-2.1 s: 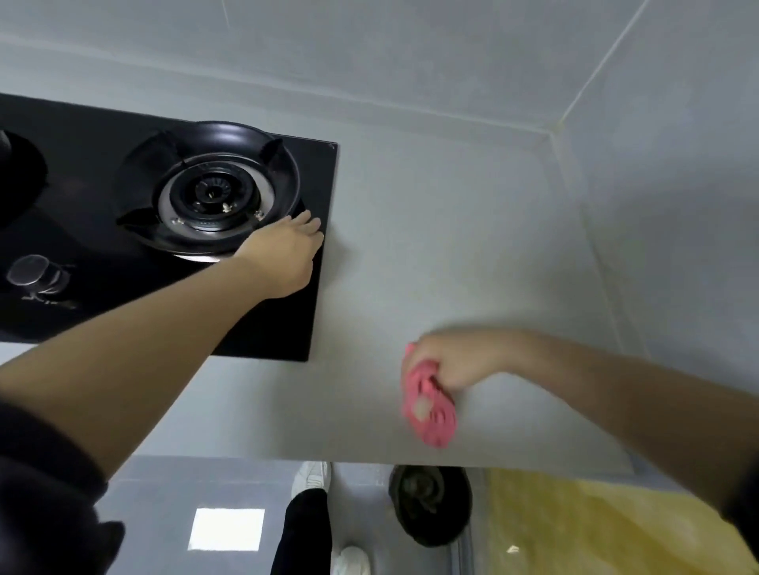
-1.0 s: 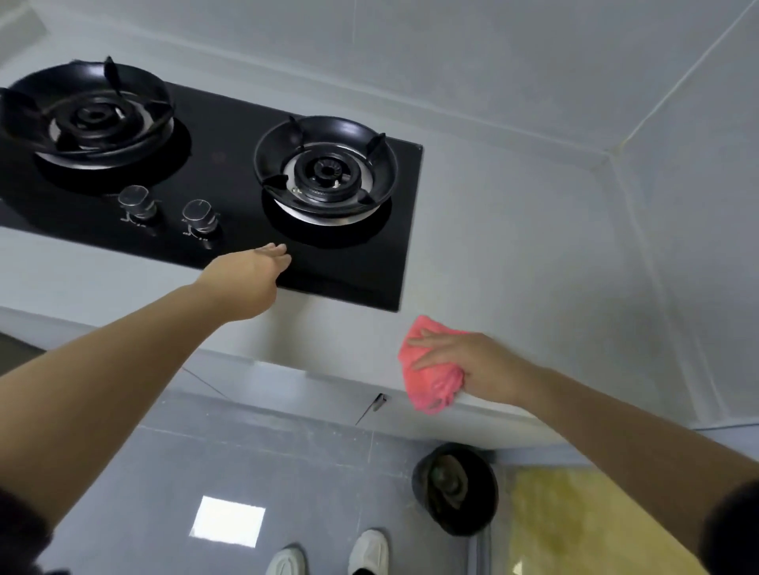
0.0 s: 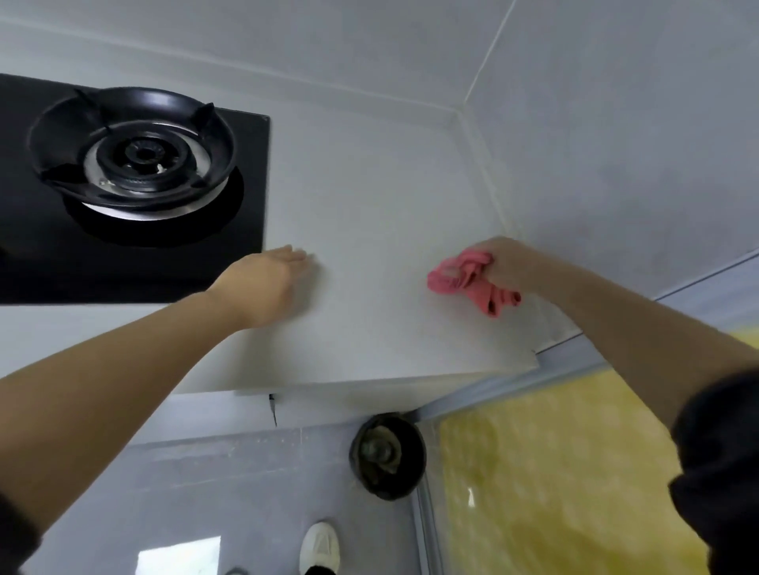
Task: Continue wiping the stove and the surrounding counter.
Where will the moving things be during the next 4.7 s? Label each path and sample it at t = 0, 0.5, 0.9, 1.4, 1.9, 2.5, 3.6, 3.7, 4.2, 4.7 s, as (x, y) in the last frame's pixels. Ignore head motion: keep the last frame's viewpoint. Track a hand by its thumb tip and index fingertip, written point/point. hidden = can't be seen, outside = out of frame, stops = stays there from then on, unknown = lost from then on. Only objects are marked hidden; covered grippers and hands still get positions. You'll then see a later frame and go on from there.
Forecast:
pink cleaning cloth: (472, 280) (514, 365) (467, 198) (436, 137) (407, 168) (461, 392) (511, 384) (519, 390) (487, 291) (498, 385)
left hand: (283, 280)/(312, 249) (349, 267)/(373, 240) (355, 223)/(366, 199) (378, 147)/(375, 135) (370, 155)/(372, 142) (373, 299)/(390, 268) (388, 402)/(416, 340) (422, 409)/(473, 343) (344, 353)/(368, 335) (334, 270)/(353, 263)
right hand: (479, 276)/(457, 285) (521, 348)/(503, 354) (479, 201)/(465, 197) (437, 134)/(437, 123) (411, 167)/(410, 160) (469, 387)/(465, 390) (514, 365)/(508, 356) (524, 375)/(516, 364) (489, 301)/(468, 272) (487, 365)/(457, 347)

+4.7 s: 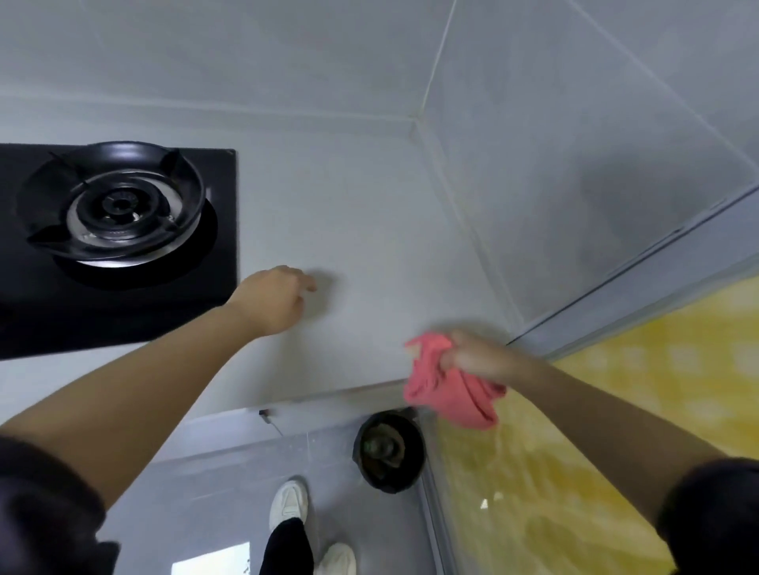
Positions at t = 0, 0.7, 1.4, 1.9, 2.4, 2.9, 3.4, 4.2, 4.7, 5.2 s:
pink cleaning cloth: (449, 384) (375, 157) (327, 355) (397, 282) (384, 152) (403, 193) (420, 335) (32, 520) outside hidden
left hand: (293, 292)/(313, 283) (255, 185)/(256, 160) (253, 242)/(258, 227) (288, 251)/(295, 236) (314, 184)/(324, 165) (340, 202)/(343, 182) (347, 334)/(352, 313) outside outside unknown
right hand: (441, 366)/(409, 353) (357, 164)/(356, 144) (324, 378)/(298, 373) (405, 276)/(399, 287) (390, 162)/(368, 149) (403, 208)/(381, 193) (426, 349)/(398, 340) (7, 518)/(6, 507) outside unknown

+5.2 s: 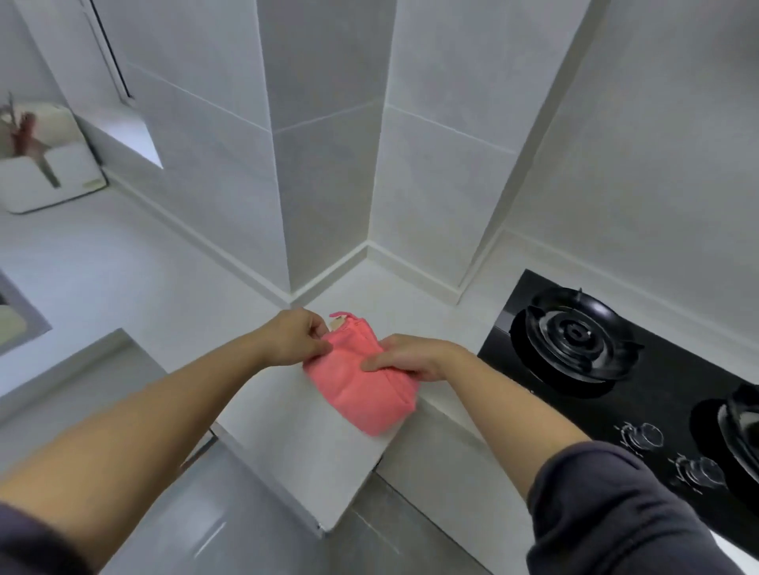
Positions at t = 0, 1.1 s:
pink cleaning cloth: (361, 377) (56, 137)
left hand: (327, 346)/(324, 348) (37, 119)/(39, 113)
right hand: (361, 370)/(358, 369) (76, 149)/(77, 145)

